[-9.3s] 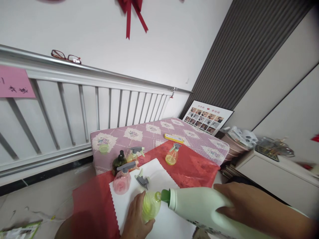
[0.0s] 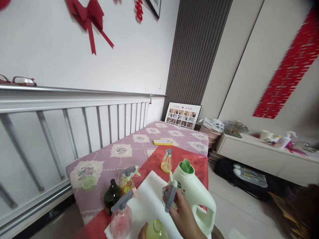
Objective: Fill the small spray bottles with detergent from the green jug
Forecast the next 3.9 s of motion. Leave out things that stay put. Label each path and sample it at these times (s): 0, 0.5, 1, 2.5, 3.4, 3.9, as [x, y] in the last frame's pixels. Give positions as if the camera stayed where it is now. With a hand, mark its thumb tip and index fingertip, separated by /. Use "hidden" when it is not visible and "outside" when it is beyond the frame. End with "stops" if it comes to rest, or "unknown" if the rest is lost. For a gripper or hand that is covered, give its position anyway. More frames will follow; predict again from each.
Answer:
gray trigger spray head with tube: [170, 195] [207, 195] [190, 189] [170, 219] [170, 220] [169, 214]
right hand: [164, 198]/[164, 192] [201, 206]/[189, 194] [189, 203]/[181, 196] [168, 235]/[162, 226] outside/[164, 232] [167, 232]/[161, 222]

